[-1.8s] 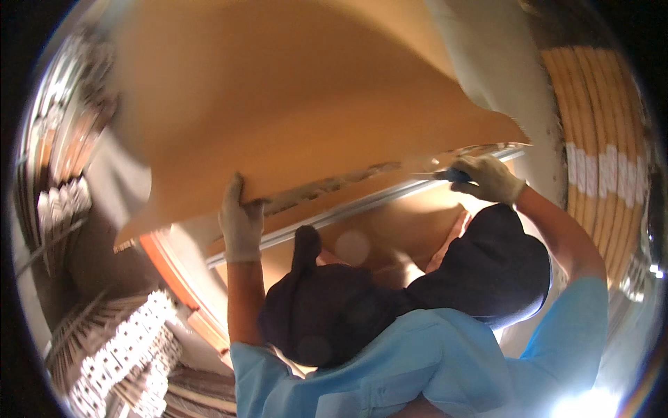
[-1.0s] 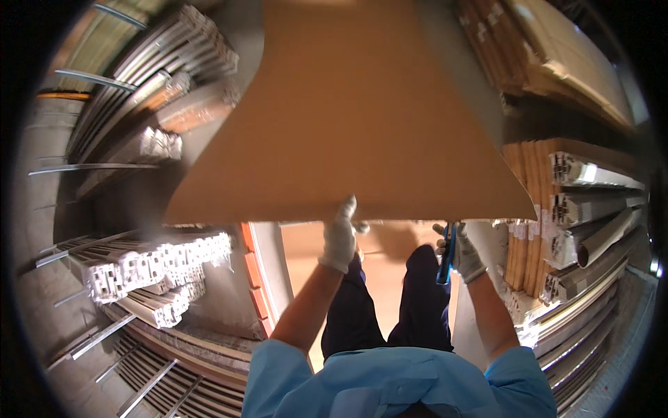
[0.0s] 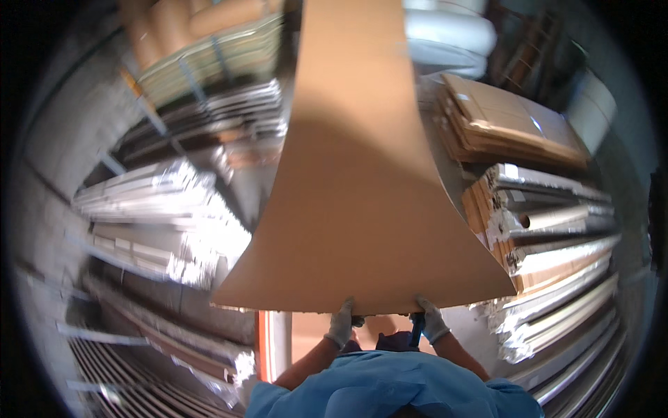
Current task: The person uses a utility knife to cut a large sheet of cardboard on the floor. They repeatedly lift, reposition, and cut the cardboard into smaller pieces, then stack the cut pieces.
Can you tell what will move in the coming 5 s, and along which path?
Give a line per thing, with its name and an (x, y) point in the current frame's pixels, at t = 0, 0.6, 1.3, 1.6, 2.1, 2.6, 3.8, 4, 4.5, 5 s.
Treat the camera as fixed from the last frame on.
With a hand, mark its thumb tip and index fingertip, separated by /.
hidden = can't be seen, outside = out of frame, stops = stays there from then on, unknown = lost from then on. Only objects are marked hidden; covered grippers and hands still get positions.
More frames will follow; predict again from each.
blue utility knife: (416, 329) (439, 396) outside outside outside outside outside outside outside outside
large brown cardboard sheet: (357, 204) (367, 274) (364, 345) (384, 396) outside outside outside outside outside outside
left hand: (350, 296)/(357, 300) (374, 381)/(380, 375) outside outside outside outside outside outside outside outside
right hand: (419, 296)/(415, 299) (445, 369)/(441, 370) outside outside outside outside outside outside outside outside

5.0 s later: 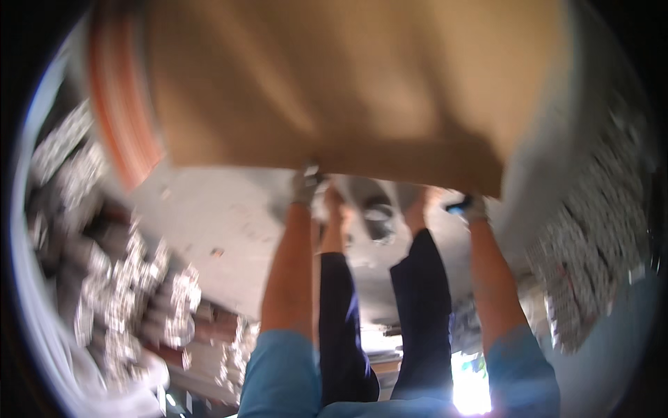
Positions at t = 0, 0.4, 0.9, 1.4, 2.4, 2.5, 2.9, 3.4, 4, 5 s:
blue utility knife: (458, 207) (438, 199) (441, 193) (444, 181) (476, 313) (488, 328) (591, 296) hidden hidden hidden
large brown cardboard sheet: (350, 84) (366, 81) (383, 83) (397, 83) outside stops
left hand: (319, 173)/(314, 166) (287, 158)/(295, 156) (287, 155)/(295, 152) (280, 139)/(289, 137) (236, 293)/(239, 299) (231, 329)/(234, 329) (197, 316)/(209, 308) unknown
right hand: (471, 182)/(461, 178) (461, 179)/(460, 181) (464, 175)/(465, 175) (468, 163)/(466, 163) (480, 291)/(478, 291) (492, 306)/(490, 307) (609, 255)/(606, 257) unknown

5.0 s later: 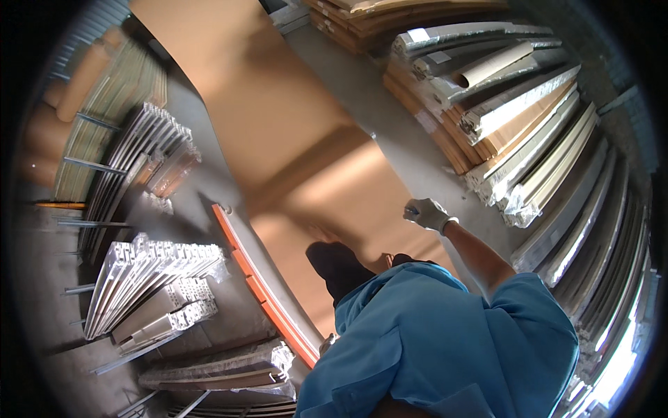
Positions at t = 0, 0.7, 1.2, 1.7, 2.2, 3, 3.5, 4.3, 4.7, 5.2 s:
blue utility knife: (411, 213) (370, 152) (391, 132) (384, 137) (393, 144) (387, 146) (387, 139) (332, 137) (262, 208) (255, 218)
large brown cardboard sheet: (350, 225) (350, 225) (350, 225) (350, 225) (334, 199) (333, 200) (333, 202) (291, 229) stops
long brown cardboard strip: (245, 78) (245, 78) (245, 78) (245, 78) (294, 135) (295, 130) (290, 133) (278, 160) stops
left hand: (326, 333)/(331, 333) (278, 220)/(276, 220) (294, 199)/(285, 191) (242, 229)/(240, 233) (237, 224)/(238, 231) (246, 227)/(239, 233) (246, 228)/(242, 233) (251, 223)/(249, 227) (252, 219)/(252, 223) (253, 219)/(252, 222)
right hand: (405, 217)/(408, 211) (363, 155)/(369, 156) (378, 122)/(383, 124) (374, 131)/(377, 134) (384, 138)/(385, 138) (376, 139)/(380, 139) (379, 140)/(385, 140) (322, 140)/(323, 138) (263, 207)/(265, 206) (260, 219)/(259, 218)

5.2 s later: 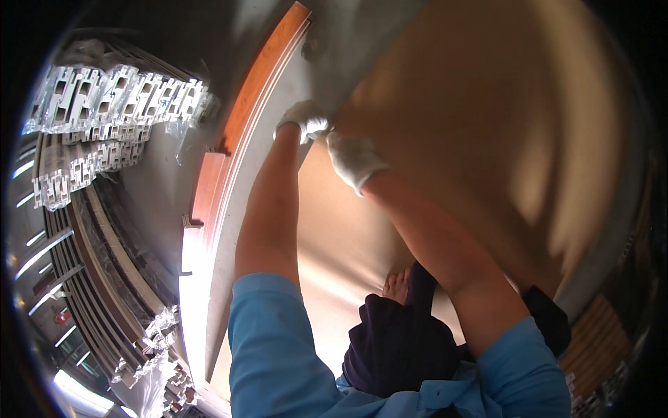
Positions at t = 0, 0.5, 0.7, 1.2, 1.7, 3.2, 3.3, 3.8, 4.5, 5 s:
blue utility knife: (334, 136) (405, 194) (440, 224) (485, 264) (514, 293) (588, 352) (591, 351) (587, 350) (575, 341) (565, 273)
long brown cardboard strip: (480, 120) (480, 120) (480, 120) (480, 120) (480, 120) (518, 198) (517, 199) (508, 175) (506, 162) (503, 168)
left hand: (330, 125)/(321, 127) (321, 122)/(314, 124) (315, 120)/(309, 119) (336, 117)/(329, 100) (464, 273)/(487, 250) (454, 274)/(470, 262) (456, 271)/(472, 261) (456, 214)/(479, 214) (309, 92)/(289, 85) (445, 215)/(446, 201)
right hand: (339, 153)/(340, 148) (415, 213)/(415, 206) (448, 239)/(447, 232) (500, 281)/(495, 269) (498, 279)/(495, 268) (597, 326)/(593, 334) (602, 327)/(598, 334) (604, 324)/(600, 325) (592, 316)/(589, 316) (558, 270)/(562, 267)

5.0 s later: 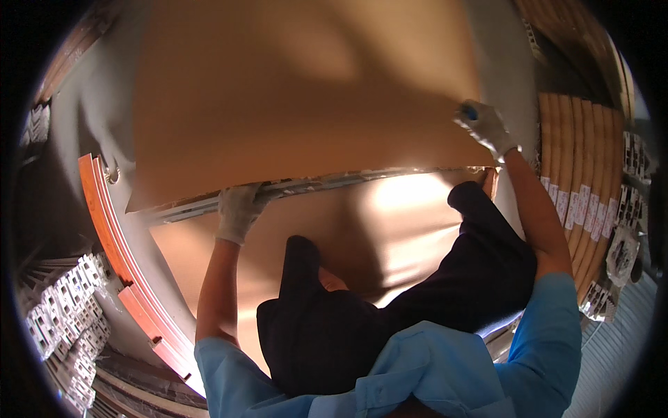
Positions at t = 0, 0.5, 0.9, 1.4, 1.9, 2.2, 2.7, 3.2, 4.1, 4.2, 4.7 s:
blue utility knife: (469, 112) (425, 135) (427, 135) (416, 134) (470, 98) (442, 89) (419, 121) (391, 85) (393, 72) (364, 67) (374, 56)
long aluminium straightedge: (318, 185) (314, 174) (311, 157) (304, 207) (308, 174) (317, 112) (321, 115) (312, 116) stops
large brown cardboard sheet: (350, 261) (350, 261) (350, 261) (350, 261) (350, 261) (350, 261) (350, 261) (350, 261) (350, 261) (350, 261) (369, 244)
long brown cardboard strip: (303, 94) (301, 88) (307, 73) (294, 95) (299, 66) stops
left hand: (274, 188)/(267, 177) (325, 166)/(324, 151) (323, 144)/(325, 127) (316, 211)/(316, 192) (322, 180)/(327, 158) (322, 116)/(326, 103) (333, 113)/(340, 96) (321, 166)/(323, 139) (331, 253)/(319, 230) (332, 247)/(315, 222) (330, 183)/(313, 162)
right hand: (457, 117)/(461, 109) (416, 141)/(416, 133) (414, 143)/(417, 130) (417, 144)/(415, 130) (457, 104)/(459, 87) (440, 102)/(432, 78) (407, 125)/(409, 110) (393, 93)/(381, 76) (391, 83)/(379, 57) (377, 77)/(368, 45) (435, 195)/(433, 185)

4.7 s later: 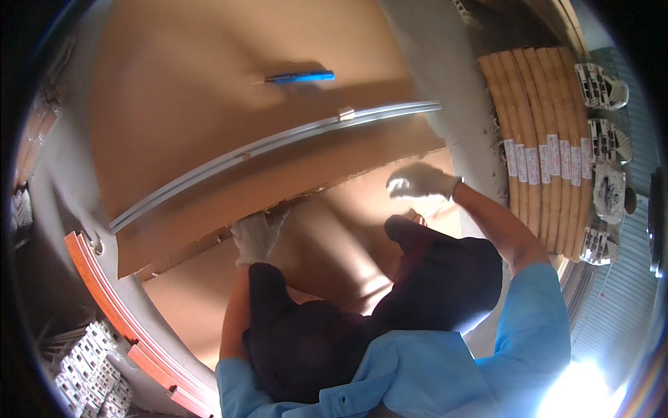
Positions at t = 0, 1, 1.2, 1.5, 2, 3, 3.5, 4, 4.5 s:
large brown cardboard sheet: (329, 261) (348, 260) (345, 257) (333, 269) (360, 343) outside outside outside outside
left hand: (286, 212)/(267, 195) (295, 281)/(291, 254) (287, 268)/(290, 245) (282, 245)/(280, 238) (278, 411)/(255, 404) outside outside outside (502, 414)/(502, 411)
right hand: (391, 194)/(388, 185) (406, 246)/(379, 211) (395, 235)/(366, 205) (354, 234)/(339, 213) (357, 241)/(340, 232) (453, 394)/(435, 382) outside outside outside

